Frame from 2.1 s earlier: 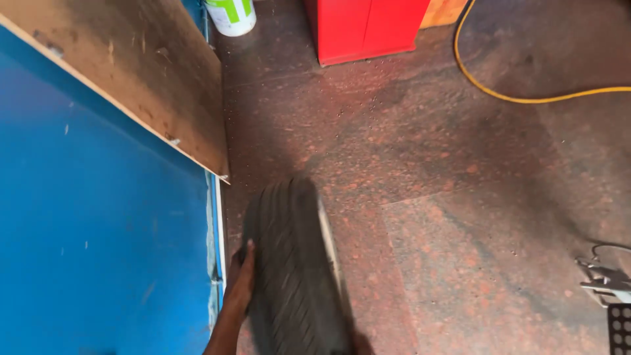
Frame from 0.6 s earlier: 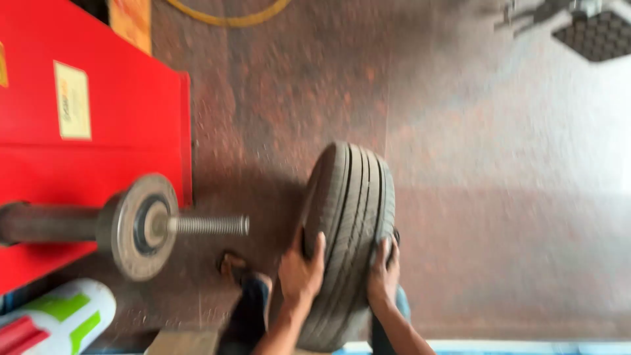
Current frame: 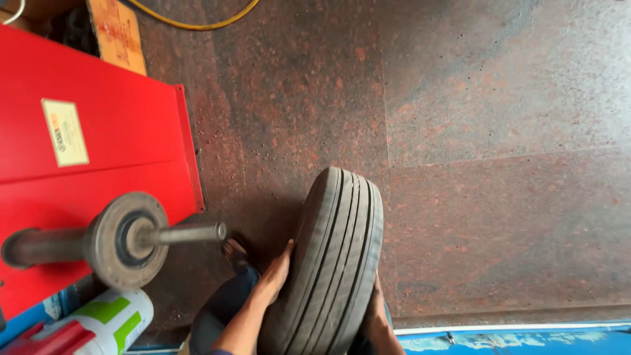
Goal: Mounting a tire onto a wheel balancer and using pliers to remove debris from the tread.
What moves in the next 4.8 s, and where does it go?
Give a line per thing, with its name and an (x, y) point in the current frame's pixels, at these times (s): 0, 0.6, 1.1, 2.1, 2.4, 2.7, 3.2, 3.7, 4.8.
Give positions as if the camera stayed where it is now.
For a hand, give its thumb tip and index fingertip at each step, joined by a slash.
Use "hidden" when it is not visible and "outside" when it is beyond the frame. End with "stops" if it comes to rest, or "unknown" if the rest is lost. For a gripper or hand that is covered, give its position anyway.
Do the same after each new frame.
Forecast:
car tire on steel rim: (327, 261) (308, 247) (301, 354) (215, 300) (185, 288) (263, 273) (223, 251) (204, 233) (190, 321)
dark metal centering cone: hidden hidden outside outside outside outside outside (333, 312) hidden
left hand: (288, 243)/(287, 254) (234, 260)/(256, 259) (184, 331)/(232, 329) (126, 301)/(179, 292) (96, 312)/(154, 297) (180, 273)/(210, 269) (173, 285)/(178, 274) (70, 289)/(91, 286) (106, 283)/(160, 290)
right hand: (376, 272)/(353, 272) (374, 315)/(362, 306) outside outside outside outside outside (340, 304)/(330, 297) outside

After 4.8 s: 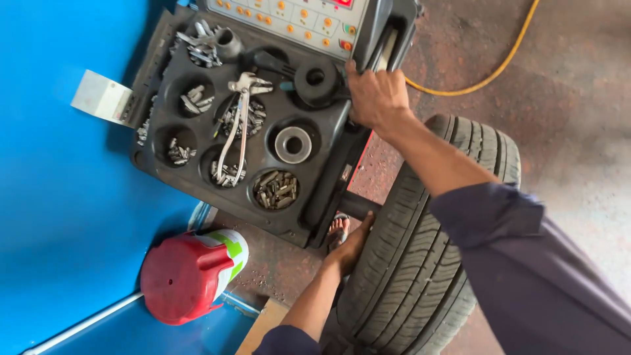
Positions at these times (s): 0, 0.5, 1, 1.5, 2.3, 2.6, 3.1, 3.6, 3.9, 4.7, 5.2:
car tire on steel rim: (429, 242) (401, 224) (388, 209) (429, 224) (457, 241) (511, 252) (507, 243) (508, 234) (504, 224) (495, 218) (489, 214)
black two-handled wing nut: (317, 81) (548, 265) (470, 253) (461, 252) (461, 252) (461, 252) (437, 255) (438, 255) (452, 253) (430, 254) (425, 253)
left hand: (371, 215)/(392, 226) (347, 210)/(353, 221) (336, 218)/(338, 222) (371, 220)/(379, 231) (435, 221)/(412, 208) (520, 247)/(463, 195) (508, 245)/(458, 198) (499, 239)/(463, 196) (491, 239)/(465, 195) (474, 241)/(460, 198) (468, 239)/(448, 197)
right hand: (363, 105)/(353, 59) (537, 289)/(553, 289) (463, 276)/(468, 270) (478, 285)/(455, 276) (493, 310)/(463, 293) (485, 305)/(459, 297) (479, 213)/(478, 210) (474, 214)/(471, 221) (479, 273)/(477, 264) (448, 273)/(454, 261) (443, 282)/(441, 277)

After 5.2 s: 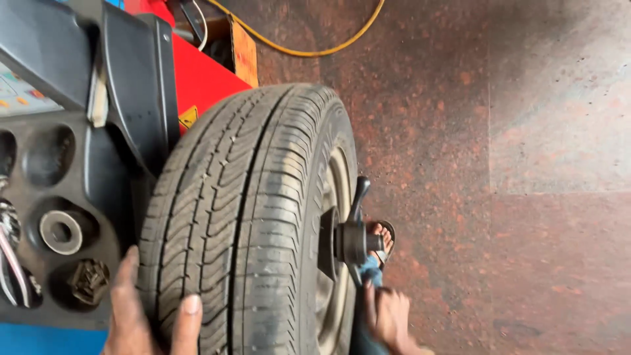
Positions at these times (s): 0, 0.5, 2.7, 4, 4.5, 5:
car tire on steel rim: (246, 225) (245, 227) (260, 218) (316, 234) (330, 230) (360, 197)
black two-handled wing nut: (352, 242) (351, 240) (345, 225) hidden hidden hidden
right hand: (366, 275)/(370, 266) (364, 281)/(372, 286) (346, 252)/(370, 253) (286, 280)/(295, 275) (270, 301)/(280, 294) (374, 300)/(374, 296)

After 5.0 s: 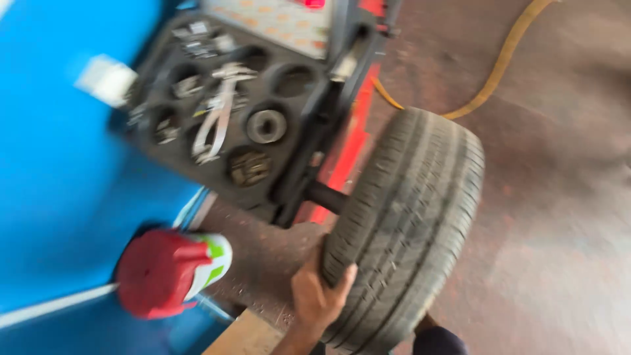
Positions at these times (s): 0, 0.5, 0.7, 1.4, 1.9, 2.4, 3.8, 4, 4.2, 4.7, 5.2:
car tire on steel rim: (404, 229) (403, 224) (403, 233) (374, 230) (375, 236) (377, 232) (378, 227) (378, 230) (378, 230) (372, 233) (381, 233)
thin black-handled screwdriver: hidden hidden hidden hidden (371, 299) (388, 259) (388, 223) (375, 233) (382, 221) outside (374, 299)
left hand: (351, 265)/(323, 240) (315, 299)/(292, 262) (239, 180)/(236, 179) (290, 247)/(298, 246) (349, 238)/(334, 202) (366, 227)/(341, 186) (363, 225)/(340, 184) (363, 227)/(340, 185) (365, 221)/(342, 182) (405, 323)/(422, 261) (383, 187)/(365, 156)

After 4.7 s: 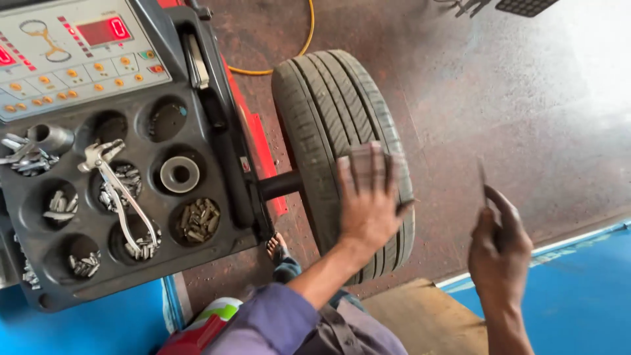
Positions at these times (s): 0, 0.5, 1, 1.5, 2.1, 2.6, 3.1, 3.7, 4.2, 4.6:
car tire on steel rim: (343, 164) (346, 161) (345, 155) (350, 165) (347, 154) (344, 158) (343, 162) (348, 144) (345, 146) (336, 145)
thin black-handled screwdriver: (487, 197) (387, 199) (368, 190) (390, 187) (365, 169) (349, 142) (398, 199) (385, 228) (362, 223) (378, 191)
left hand: (416, 196)/(393, 148) (325, 124)/(290, 114) (326, 162)/(295, 156) (321, 157)/(295, 154) (334, 178)/(301, 167) (317, 170)/(297, 159) (341, 189)/(304, 176) (345, 182)/(324, 157) (335, 174)/(323, 144) (337, 181)/(315, 150)
right hand: (477, 211)/(481, 187) (388, 200)/(386, 182) (368, 210)/(367, 182) (385, 193)/(389, 167) (367, 182)/(363, 157) (348, 167)/(354, 136) (400, 204)/(395, 183) (386, 233)/(388, 204) (354, 230)/(372, 210) (380, 189)/(381, 165)

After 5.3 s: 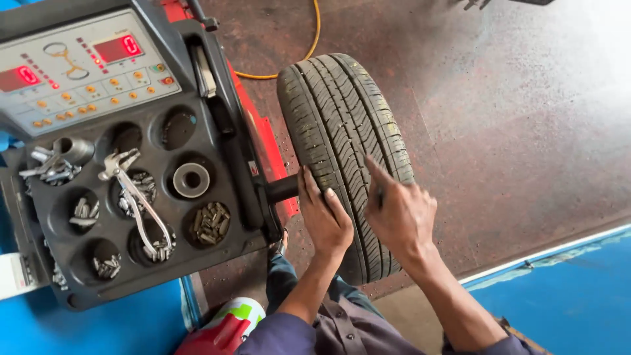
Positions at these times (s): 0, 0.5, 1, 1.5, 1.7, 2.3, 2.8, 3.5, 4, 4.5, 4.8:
car tire on steel rim: (346, 164) (344, 163) (337, 161) (342, 167) (339, 177) (342, 170) (334, 164) (339, 172) (330, 166) (341, 152) (341, 163)
thin black-handled screwdriver: (375, 177) (360, 171) (355, 161) (396, 188) (416, 188) (335, 144) (357, 154) (352, 175) (374, 169) (373, 185) (364, 158)
left hand: (328, 189)/(304, 167) (327, 193)/(302, 171) (326, 208)/(306, 183) (344, 215)/(322, 189) (366, 201)/(351, 164) (317, 183)/(299, 172) (321, 211)/(304, 191) (324, 206)/(302, 190) (315, 188)/(299, 177) (324, 197)/(304, 182) (318, 185)/(301, 173)
right hand: (381, 180)/(374, 146) (365, 187)/(363, 154) (364, 179)/(359, 156) (390, 195)/(392, 166) (414, 199)/(417, 172) (339, 151)/(337, 139) (355, 155)/(352, 138) (354, 171)/(354, 154) (377, 171)/(374, 156) (375, 191)/(373, 174) (371, 169)/(368, 154)

